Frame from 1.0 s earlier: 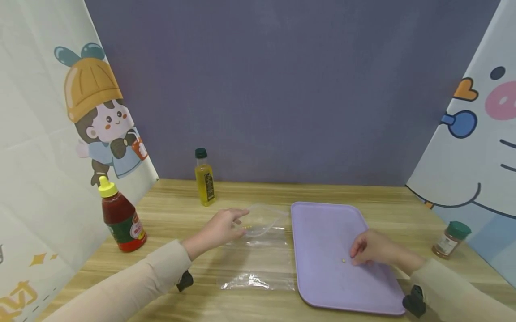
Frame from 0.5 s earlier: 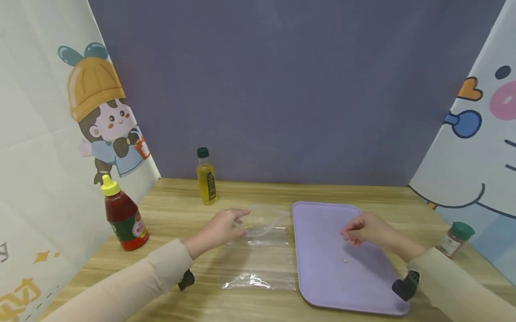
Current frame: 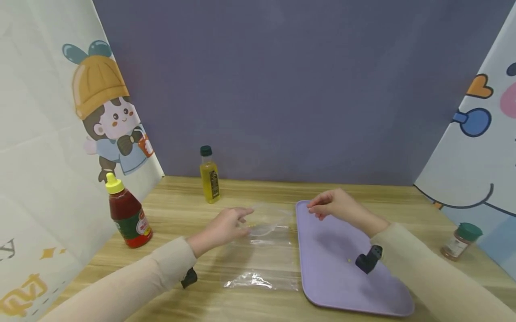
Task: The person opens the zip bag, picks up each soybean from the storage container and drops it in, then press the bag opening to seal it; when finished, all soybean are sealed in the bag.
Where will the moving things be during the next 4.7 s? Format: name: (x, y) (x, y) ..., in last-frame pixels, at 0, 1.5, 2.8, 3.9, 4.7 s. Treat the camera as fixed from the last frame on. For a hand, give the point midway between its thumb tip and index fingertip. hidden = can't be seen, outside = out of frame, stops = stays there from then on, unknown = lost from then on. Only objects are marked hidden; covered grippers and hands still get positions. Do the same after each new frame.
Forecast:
small yellow soybean: (349, 261) (349, 261) (346, 260) (301, 211) hidden
right hand: (311, 211) (332, 230) (352, 263) (304, 213) (291, 200)

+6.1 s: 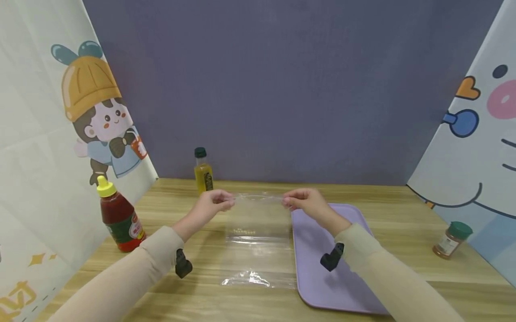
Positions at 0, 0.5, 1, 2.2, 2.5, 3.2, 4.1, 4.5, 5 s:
left hand: (235, 202) (232, 198) (230, 195) (263, 189) (278, 199) (278, 202) (251, 204) (239, 207) (228, 207)

